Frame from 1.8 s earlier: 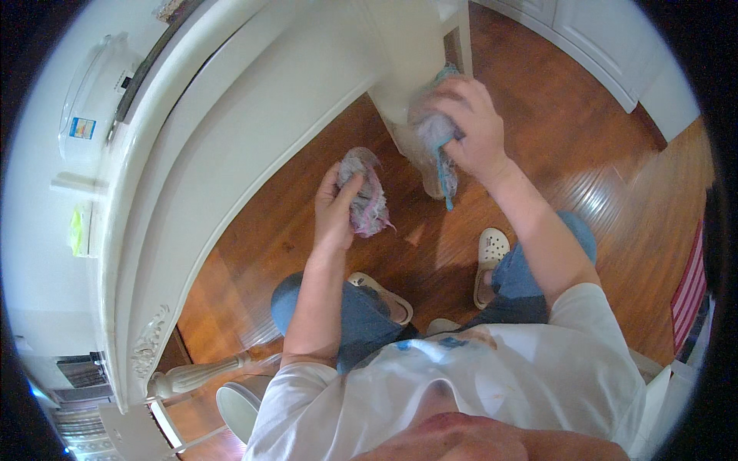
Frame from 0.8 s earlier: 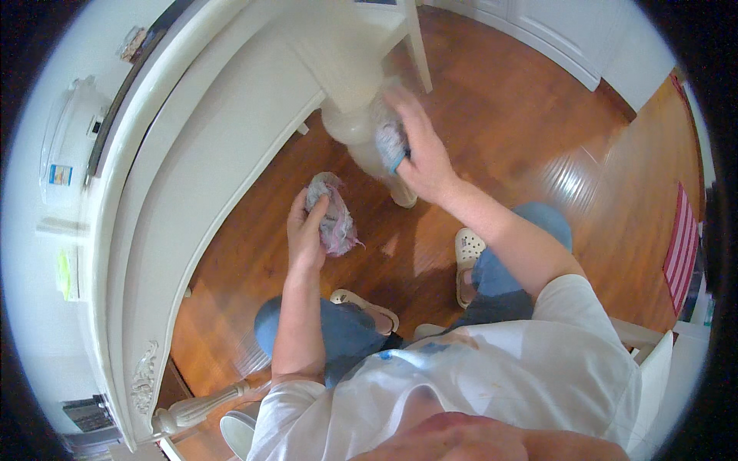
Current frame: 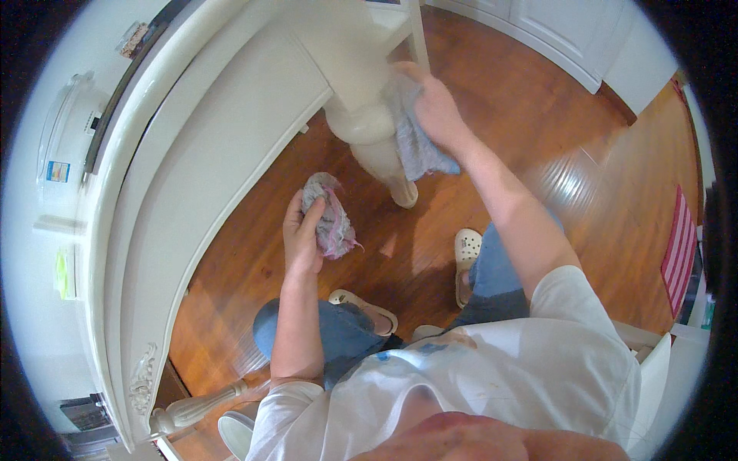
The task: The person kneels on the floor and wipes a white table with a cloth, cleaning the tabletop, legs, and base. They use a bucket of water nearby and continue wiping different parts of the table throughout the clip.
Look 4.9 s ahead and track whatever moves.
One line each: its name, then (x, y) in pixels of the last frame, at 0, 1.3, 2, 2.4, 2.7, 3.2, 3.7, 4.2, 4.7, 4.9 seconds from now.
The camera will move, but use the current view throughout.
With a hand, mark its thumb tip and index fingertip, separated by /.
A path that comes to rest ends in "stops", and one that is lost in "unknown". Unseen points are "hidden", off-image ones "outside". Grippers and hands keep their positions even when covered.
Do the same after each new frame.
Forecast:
grey cloth with pink edging: (331, 218) (332, 217) (337, 216) (338, 216) (336, 217) (337, 215) (338, 216) (334, 217) (331, 201) (305, 169)
grey cloth with blue edging: (415, 136) (419, 131) (401, 148) (408, 145) (419, 128) (401, 148) (391, 145) (418, 136) (377, 146) (387, 161)
left hand: (321, 200)/(319, 188) (320, 199)/(317, 186) (327, 195)/(324, 183) (329, 197)/(328, 187) (325, 200)/(324, 188) (327, 197)/(325, 185) (330, 197)/(327, 185) (324, 200)/(324, 188) (318, 183)/(317, 173) (279, 146)/(286, 137)
right hand: (404, 89)/(390, 70) (404, 87)/(385, 67) (410, 140)/(391, 99) (414, 119)/(392, 92) (410, 85)/(388, 66) (402, 141)/(393, 95) (408, 146)/(383, 115) (406, 89)/(387, 68) (384, 171)/(371, 126) (397, 162)/(384, 132)

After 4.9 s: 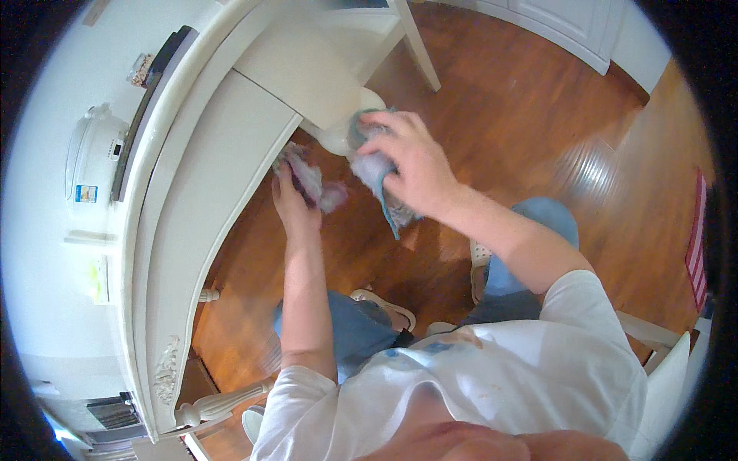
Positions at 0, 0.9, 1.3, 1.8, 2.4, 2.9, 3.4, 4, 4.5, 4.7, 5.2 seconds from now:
grey cloth with pink edging: (309, 179) (347, 148) (380, 212) (357, 229) (341, 220) (334, 151) (343, 151) (331, 147) (342, 150) (341, 154) (327, 148)
grey cloth with blue edging: (375, 167) (388, 138) (400, 142) (392, 222) (412, 162) (399, 131) (393, 136) stops
left hand: (283, 160)/(290, 151) (352, 158)/(342, 146) (348, 190)/(346, 184) (359, 212)/(356, 196) (291, 247)/(317, 214) (337, 157)/(315, 136) (320, 140)/(301, 131) (322, 142)/(316, 133) (325, 134)/(310, 123) (309, 131)/(305, 120) (296, 127)/(313, 112)
right hand: (386, 167)/(369, 141) (398, 143)/(375, 102) (406, 134)/(389, 107) (390, 212)/(372, 195) (397, 138)/(391, 133) (390, 128)/(382, 99) (378, 130)/(373, 96) (376, 127)/(372, 93) (380, 130)/(373, 95) (382, 130)/(373, 96) (375, 127)/(374, 93)

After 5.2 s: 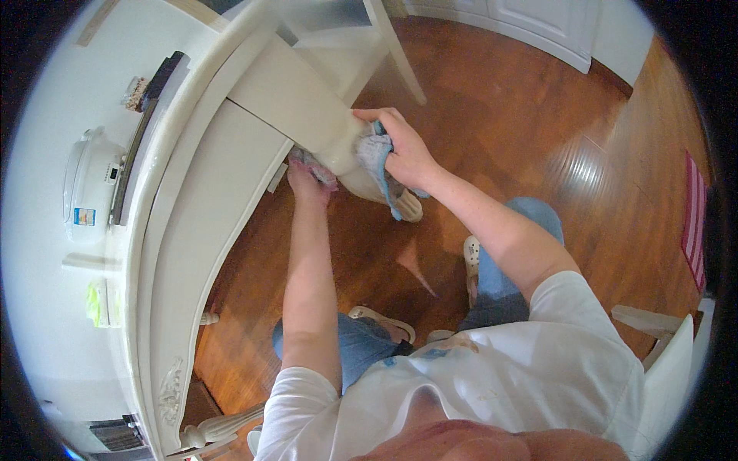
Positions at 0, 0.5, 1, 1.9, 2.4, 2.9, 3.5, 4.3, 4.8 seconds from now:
grey cloth with pink edging: (317, 169) (331, 181) (342, 174) (323, 170) (332, 178) (307, 170) (320, 173) (330, 165) (325, 173)
left hand: (286, 150)/(302, 135) (351, 175)/(321, 166) (330, 150)/(298, 137) (327, 159)/(309, 154) (309, 158)/(300, 151) (293, 136)/(303, 135) (295, 151)/(307, 143) (338, 144)/(306, 136) (306, 149)/(306, 145)

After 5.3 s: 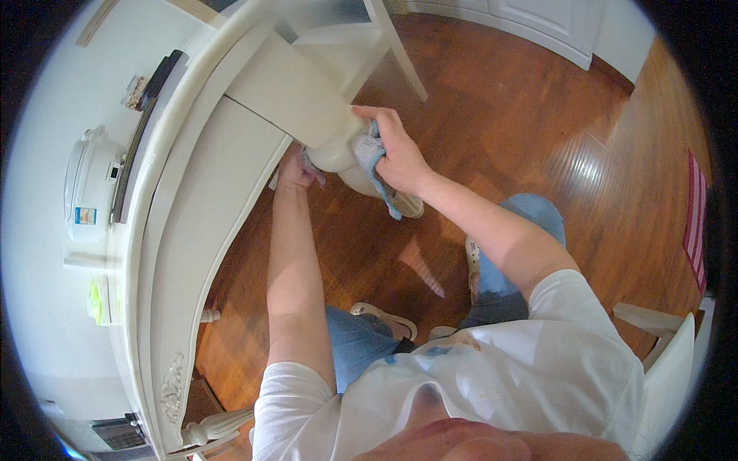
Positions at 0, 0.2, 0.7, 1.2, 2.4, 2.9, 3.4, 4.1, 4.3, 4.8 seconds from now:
grey cloth with pink edging: (311, 169) (317, 170) (320, 165) (317, 166) (337, 217) (333, 222) (321, 205) (341, 177) (346, 170) (399, 188)
grey cloth with blue edging: (370, 157) (368, 156) (370, 158) (372, 158) (399, 116) (367, 206) (335, 217) (376, 193) (387, 187) (413, 173)
left hand: (292, 128)/(304, 128) (291, 138)/(303, 131) (333, 157)/(317, 157) (313, 152)/(307, 147) (321, 202)/(328, 198) (339, 218)/(341, 210) (308, 191)/(307, 181) (318, 133)/(323, 123) (336, 161)/(333, 153) (422, 197)/(410, 176)
right hand: (365, 146)/(361, 110) (365, 147)/(359, 112) (372, 151)/(362, 110) (370, 148)/(362, 110) (390, 129)/(385, 123) (361, 213)/(358, 203) (398, 129)/(398, 116) (388, 135)/(391, 123) (392, 133)/(391, 128) (401, 125)/(386, 126)

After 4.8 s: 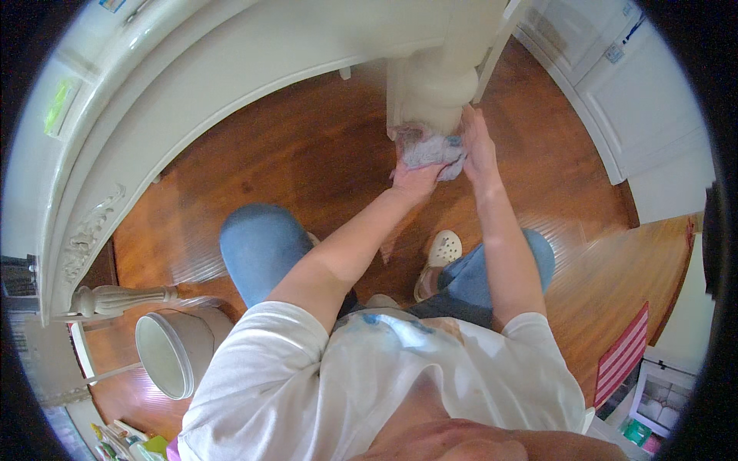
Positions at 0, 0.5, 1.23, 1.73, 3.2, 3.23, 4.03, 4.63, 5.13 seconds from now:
grey cloth with pink edging: (429, 152) (453, 200) (519, 103) (465, 124) (495, 42) (481, 46) (422, 41) (451, 127) (419, 84)
grey cloth with blue edging: (450, 150) (458, 211) (446, 161) (439, 137) hidden hidden outside (501, 67) (473, 57)
left hand: (443, 173)/(446, 150) (434, 203)/(446, 166) (452, 69)/(428, 44) (444, 67)/(425, 42) (446, 76)/(432, 53) (446, 78)/(432, 54) (434, 73)/(430, 46) (411, 94)/(388, 55) (342, 104)/(341, 89)
right hand: (479, 108)/(459, 99) (460, 148)/(443, 143) (552, 90)/(524, 74) (450, 120)/(447, 112) outside outside (432, 27)/outside (477, 93)/(490, 56) (421, 68)/(449, 49)

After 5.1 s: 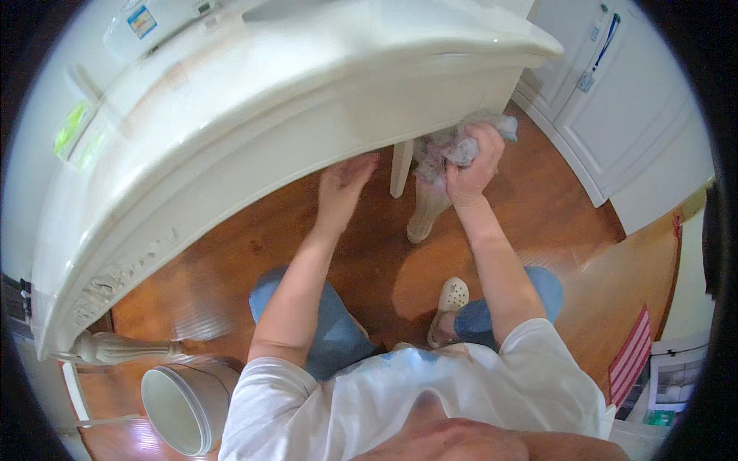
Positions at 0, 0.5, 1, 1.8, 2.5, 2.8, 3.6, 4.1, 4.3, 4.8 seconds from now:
grey cloth with pink edging: (447, 152) (425, 183) (455, 128) (487, 226) (489, 195) (452, 184) (445, 208) (454, 189) (454, 197) (409, 250)
grey cloth with blue edging: (490, 127) hidden hidden hidden hidden hidden hidden hidden (465, 189) hidden
left hand: (374, 168)/(369, 153) (416, 152)/(398, 138) (460, 115)/(455, 121) (490, 233)/(496, 205) (437, 183)/(411, 153) (438, 186)/(421, 153) (414, 171)/(384, 146) (430, 168)/(409, 144) (427, 166)/(401, 141) (427, 170)/(399, 142)
right hand: (448, 137)/(472, 121) (475, 183)/(483, 155) (485, 193)/(481, 188) (506, 225)/(501, 216) (525, 184)/(510, 168) (462, 176)/(469, 165) (437, 205)/(450, 196) (445, 198)/(456, 190) (441, 201)/(461, 192) (421, 234)/(422, 235)

